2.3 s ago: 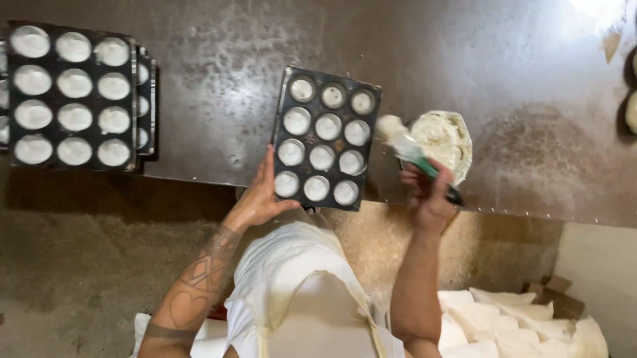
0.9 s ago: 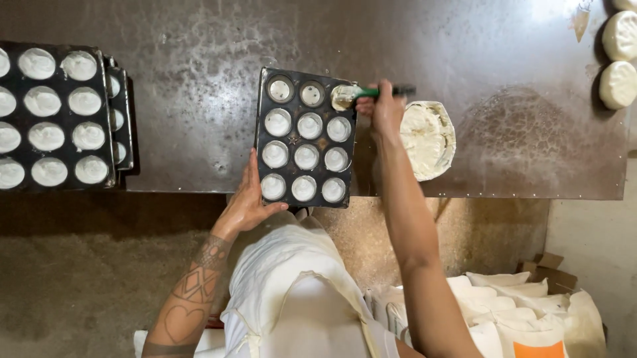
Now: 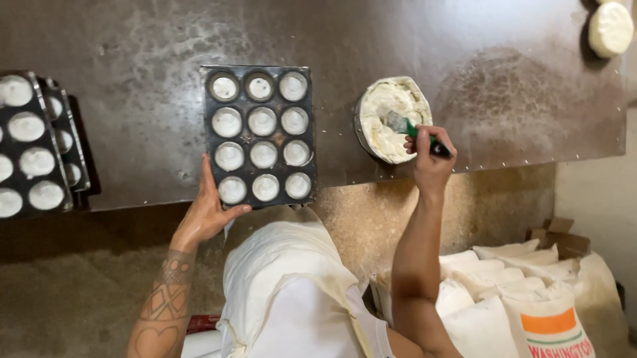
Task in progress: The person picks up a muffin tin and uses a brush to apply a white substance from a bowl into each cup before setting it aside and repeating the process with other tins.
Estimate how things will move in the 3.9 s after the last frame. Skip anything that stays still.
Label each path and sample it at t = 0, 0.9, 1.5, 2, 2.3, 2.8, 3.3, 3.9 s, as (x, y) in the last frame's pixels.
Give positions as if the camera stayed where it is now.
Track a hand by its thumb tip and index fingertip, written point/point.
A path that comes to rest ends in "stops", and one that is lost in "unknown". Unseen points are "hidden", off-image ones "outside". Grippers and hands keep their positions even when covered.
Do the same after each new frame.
green-handled brush: (415, 132) (316, 96) (406, 133) (282, 121) (225, 97) (314, 123) (322, 171) (340, 162)
left hand: (250, 209)/(200, 154) (246, 214)/(199, 157) (251, 213)/(203, 156) (251, 216)/(201, 159) (250, 217)/(203, 161) (250, 215)/(201, 159) (248, 205)/(224, 184) (218, 189)/(216, 176)
right hand: (420, 129)/(415, 127) (352, 107)/(330, 100) (410, 127)/(407, 131) (302, 145)/(284, 127) (220, 106)/(227, 101) (342, 133)/(326, 124) (344, 179)/(331, 170) (372, 170)/(353, 157)

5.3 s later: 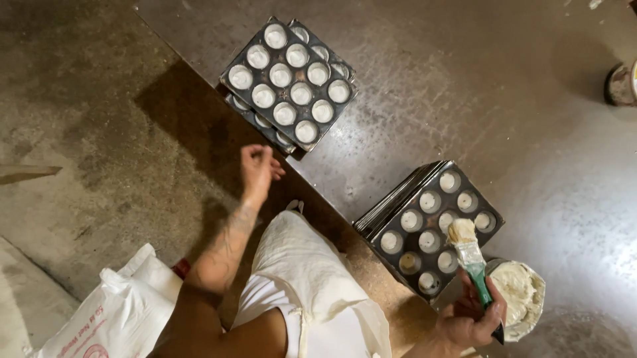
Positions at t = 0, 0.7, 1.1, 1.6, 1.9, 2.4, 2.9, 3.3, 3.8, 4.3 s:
green-handled brush: (477, 276) (472, 274) (475, 280) (482, 324) (510, 351) (537, 319) (523, 325) (454, 279) (522, 350) (521, 299)
left hand: (269, 146)/(261, 145) (246, 141)/(259, 129) (350, 165)/(370, 162) (425, 218)/(436, 202) (392, 197)/(390, 191) (393, 246)/(394, 201) (398, 255)/(402, 200) stops
right hand: (500, 306)/(486, 280) (493, 302)/(478, 278) (495, 310)/(485, 286) (499, 353)/(488, 329) outside/(517, 357) (544, 321)/(534, 320) (520, 348)/(526, 337) (451, 276)/(449, 276) outside/(524, 353) (529, 297)/(519, 297)

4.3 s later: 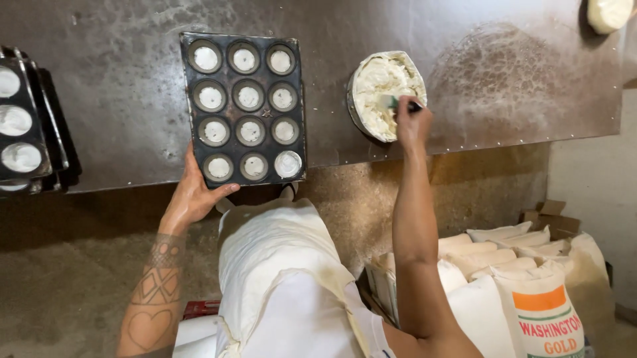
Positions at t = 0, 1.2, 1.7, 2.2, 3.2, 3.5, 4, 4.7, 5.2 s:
green-handled brush: (399, 103) (376, 163) (397, 122) (232, 189) (421, 138) (395, 122) (294, 152) (394, 145) (405, 118)
left hand: (239, 188)/(193, 135) (236, 188)/(194, 135) (229, 184)/(189, 128) (229, 189)/(179, 134) (231, 187)/(171, 133) (232, 189)/(175, 131) (231, 188)/(173, 130) (231, 189)/(173, 133) (229, 194)/(172, 136)
right hand: (402, 95)/(398, 102) (397, 169)/(386, 162) (404, 111)/(398, 118) (267, 203)/(232, 197) (429, 132)/(421, 131) (400, 114)/(395, 121) (312, 178)/(294, 161) (414, 152)/(401, 141) (414, 111)/(404, 114)

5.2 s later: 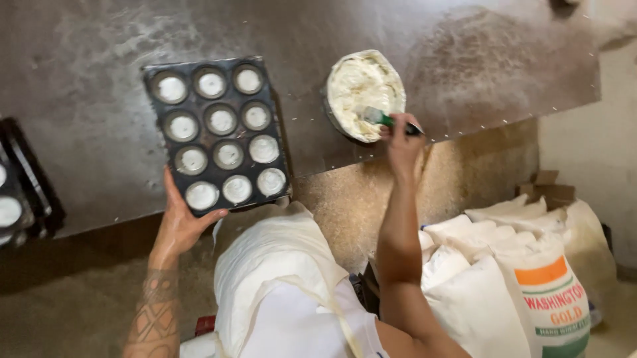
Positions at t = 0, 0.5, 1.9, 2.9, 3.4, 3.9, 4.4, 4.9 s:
green-handled brush: (388, 120) (240, 166) (380, 119) (215, 151) (382, 119) (291, 133) (277, 95) (391, 139)
right hand: (396, 113)/(387, 116) (266, 182)/(244, 177) (392, 115)/(382, 116) (238, 137)/(220, 143) (386, 110)/(381, 114) (304, 156)/(295, 140) (272, 75)/(271, 89) (399, 140)/(392, 133)

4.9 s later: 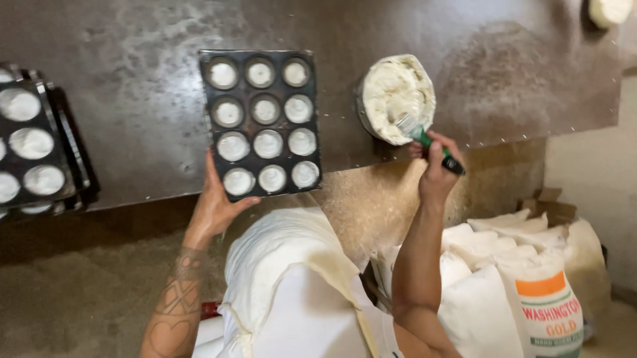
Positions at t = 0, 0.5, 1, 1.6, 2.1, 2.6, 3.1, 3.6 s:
green-handled brush: (428, 142) (426, 119) (277, 121) (305, 114) (410, 110) (301, 134) (238, 90) (306, 123)
right hand: (437, 144)/(428, 136) (435, 115)/(427, 116) (298, 134)/(275, 125) (343, 114)/(314, 111) (419, 101)/(411, 108) (328, 159)/(308, 143) (222, 81)/(233, 83) (341, 132)/(317, 117)

